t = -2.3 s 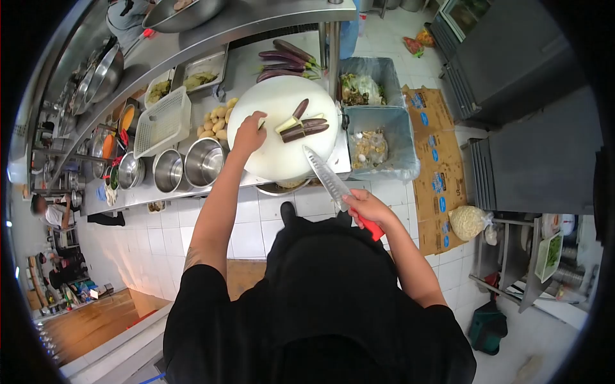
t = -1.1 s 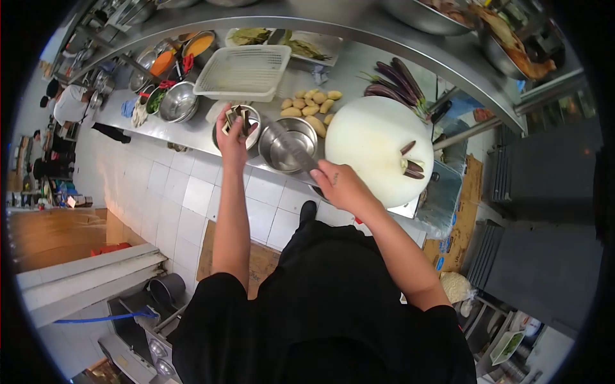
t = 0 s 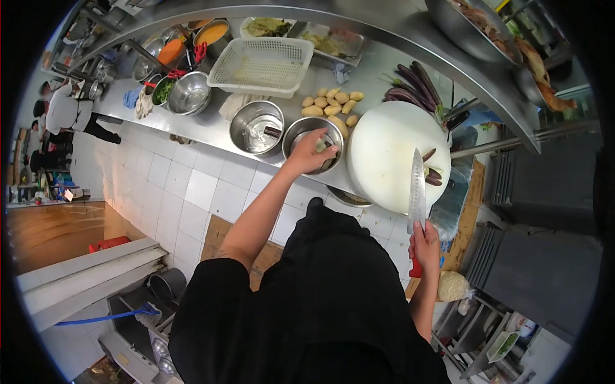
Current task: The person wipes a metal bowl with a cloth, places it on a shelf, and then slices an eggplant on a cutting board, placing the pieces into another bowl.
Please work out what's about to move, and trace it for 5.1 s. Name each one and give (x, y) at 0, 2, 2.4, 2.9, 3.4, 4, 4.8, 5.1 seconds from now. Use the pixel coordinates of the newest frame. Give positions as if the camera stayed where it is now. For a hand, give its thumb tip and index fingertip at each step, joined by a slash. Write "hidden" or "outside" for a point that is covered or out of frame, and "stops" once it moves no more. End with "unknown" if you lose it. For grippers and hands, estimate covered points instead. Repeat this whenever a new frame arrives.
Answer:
red-handled kitchen knife: (417, 209) (403, 164) stops
blue cloth: (494, 117) (494, 117) (512, 87) (532, 134) (517, 120) (494, 115) (509, 147) (495, 131)
single eggplant piece: hidden hidden (291, 267) (516, 152) hidden hidden (487, 187) (309, 153)
left hand: (332, 147)/(326, 129) (235, 282)/(228, 279) (298, 269)/(290, 265) (519, 160)/(516, 148) (520, 171)/(521, 152) (509, 153)/(510, 147) (484, 186)/(486, 179) (320, 155)/(314, 148)
right hand: (416, 222)/(411, 227) (412, 187)/(413, 174) (491, 115)/(492, 116) (535, 166)/(532, 163) (521, 146)/(513, 141) (511, 132)/(495, 130) (519, 176)/(517, 173) (457, 215)/(458, 213)

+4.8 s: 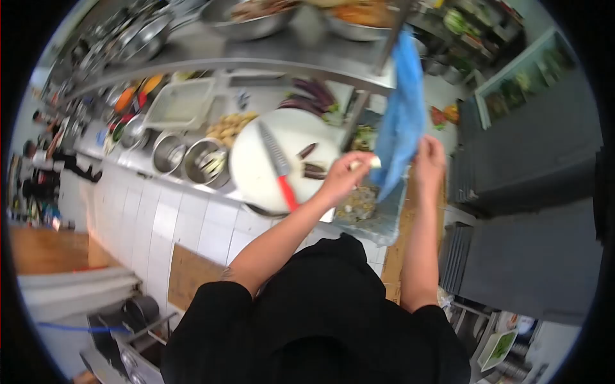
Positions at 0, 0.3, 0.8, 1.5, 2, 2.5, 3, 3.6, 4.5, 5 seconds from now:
red-handled kitchen knife: (279, 165) (279, 165) (293, 165) (347, 224) (354, 209) (329, 199) (321, 214) (333, 214) (323, 218) (327, 214)
blue cloth: (404, 115) (378, 110) stops
small bunch of cut eggplant pieces: (312, 167) (312, 167) (312, 167) (312, 158) (221, 149) hidden hidden hidden hidden hidden
single eggplant piece: (370, 163) (189, 166) hidden hidden hidden hidden hidden hidden hidden hidden
long purple eggplant: hidden hidden hidden hidden hidden hidden hidden (286, 167) (231, 160) (284, 175)
left hand: (363, 163)/(367, 156) (196, 166)/(193, 162) (228, 156)/(226, 146) (313, 172)/(321, 161) (235, 151)/(230, 140) (243, 121)/(246, 113) (309, 93)/(312, 87) (281, 170)/(284, 156) (231, 160)/(228, 149) (283, 179)/(284, 168)
right hand: (421, 142)/(420, 140) (345, 205)/(346, 202) (296, 192)/(302, 173) (344, 246)/(346, 238) (355, 232)/(356, 222) (333, 228)/(338, 219) (318, 241)/(326, 235) (331, 228)/(332, 224) (324, 233)/(328, 217) (326, 221)/(326, 223)

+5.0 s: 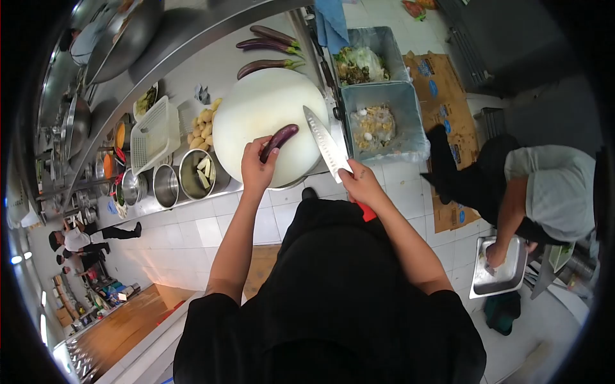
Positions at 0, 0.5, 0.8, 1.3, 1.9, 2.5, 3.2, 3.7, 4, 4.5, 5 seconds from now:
red-handled kitchen knife: (337, 163) (336, 176) (335, 176) (325, 163) (310, 136) (313, 132) (307, 162) (350, 174) (356, 168) (341, 174) (342, 181)
long purple eggplant: (273, 145) (274, 144) (274, 144) (279, 141) (291, 126) (293, 116) (290, 118) (273, 133) (269, 139) (274, 145) (274, 145)
left hand: (275, 150)/(270, 138) (275, 150)/(271, 139) (275, 151)/(271, 140) (281, 149)/(276, 137) (289, 134)/(285, 126) (279, 136)/(277, 132) (271, 158)/(267, 160) (242, 166)/(240, 163) (278, 145)/(277, 129) (284, 148)/(280, 135) (284, 147)/(280, 135)
right hand: (340, 172)/(341, 173) (339, 184)/(346, 193) (339, 184)/(347, 194) (327, 166)/(331, 175) (309, 137)/(315, 147) (311, 134)/(317, 143) (307, 162)/(312, 169) (354, 184)/(354, 187) (357, 177)/(358, 184) (345, 184)/(348, 188) (346, 190)/(356, 195)

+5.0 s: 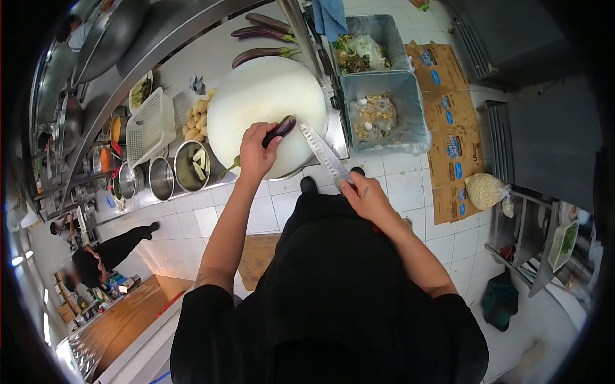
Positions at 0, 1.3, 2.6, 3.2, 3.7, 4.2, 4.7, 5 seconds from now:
red-handled kitchen knife: (339, 174) (312, 111) (304, 133) (298, 161) (353, 165) (337, 125) stops
long purple eggplant: (269, 136) (286, 122) (288, 108) (292, 106) (278, 116) (275, 121) (279, 116) (279, 116)
left hand: (279, 138)/(275, 125) (282, 132)/(274, 123) (264, 144)/(257, 138) (262, 146)/(258, 147) (256, 146)/(243, 133) (277, 136)/(260, 115) (287, 140)/(277, 125) (286, 141)/(269, 124)
right hand: (343, 183)/(354, 188) (311, 116)/(319, 124) (302, 138)/(310, 145) (295, 162)/(303, 169) (353, 176)/(354, 176) (340, 138)/(345, 135) stops

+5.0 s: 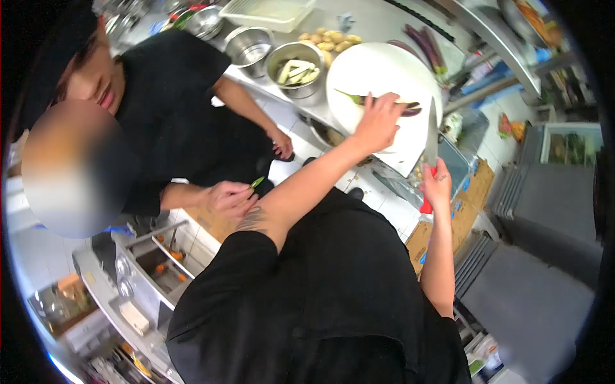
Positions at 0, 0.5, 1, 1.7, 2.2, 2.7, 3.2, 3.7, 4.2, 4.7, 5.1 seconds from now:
red-handled kitchen knife: (430, 156) (421, 158) (414, 154) (411, 146) (394, 141) (382, 146) (374, 141) (428, 187) (397, 183) (369, 136) (406, 173)
handful of pale eggplant sticks: hidden hidden hidden hidden hidden (391, 104) (391, 104) (391, 104) (391, 104) (374, 80) (314, 63)
left hand: (396, 128)/(402, 106) (388, 115)/(397, 104) (388, 115)/(398, 113) (369, 111)/(378, 108) (371, 113)/(380, 110) (350, 116)/(357, 113) (346, 116)/(350, 114) (375, 100)/(374, 61) (380, 79)/(393, 65) (375, 96)/(383, 72) (333, 73)/(337, 53)
right hand: (424, 165)/(428, 161) (420, 167)/(423, 169) (415, 167)/(418, 169) (411, 158)/(416, 158) (397, 158)/(399, 155) (389, 168)/(392, 165) (382, 160)/(383, 156) (424, 198)/(422, 210) (397, 190)/(390, 196) (369, 134)/(361, 145) (403, 179)/(394, 185)

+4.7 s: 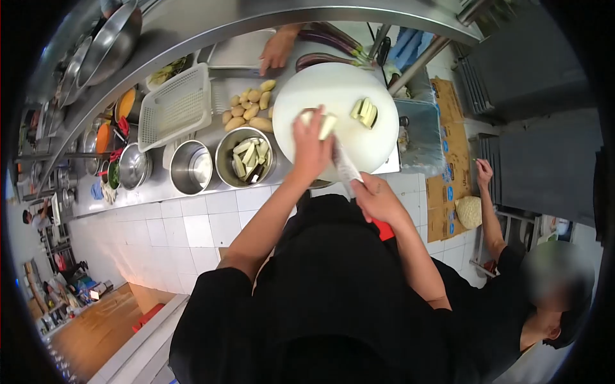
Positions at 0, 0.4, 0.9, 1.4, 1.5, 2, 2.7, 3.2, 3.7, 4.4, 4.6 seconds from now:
red-handled kitchen knife: (354, 180) (400, 179) (390, 179) (339, 182) (343, 192) (366, 193) (380, 211) (384, 202) (388, 187) (395, 187) (390, 190)
handful of pale eggplant sticks: (320, 125) (259, 149) (256, 157) hidden hidden hidden hidden hidden hidden hidden hidden
handful of pale eggplant sticks: (364, 112) (364, 112) (374, 122) (246, 156) (246, 157) hidden hidden hidden hidden hidden hidden
brownish purple eggplant: hidden hidden hidden hidden hidden hidden hidden (331, 47) (340, 99) (360, 135) (359, 135)
left hand: (331, 138)/(322, 111) (280, 143)/(269, 123) (384, 136)/(383, 112) (249, 158)/(234, 140) (241, 163)/(229, 145) (285, 110)/(289, 99) (324, 39)/(325, 34) (334, 51)/(336, 44) (335, 109)/(340, 89) (357, 137)/(360, 128) (355, 138)/(359, 128)
right hand: (353, 180)/(352, 191) (401, 187)/(397, 196) (391, 181)/(386, 189) (346, 196)/(352, 197) (352, 203)/(357, 203) (371, 213)/(377, 217) (384, 227)/(385, 229) (387, 225)/(385, 228) (388, 199)/(387, 205) stops

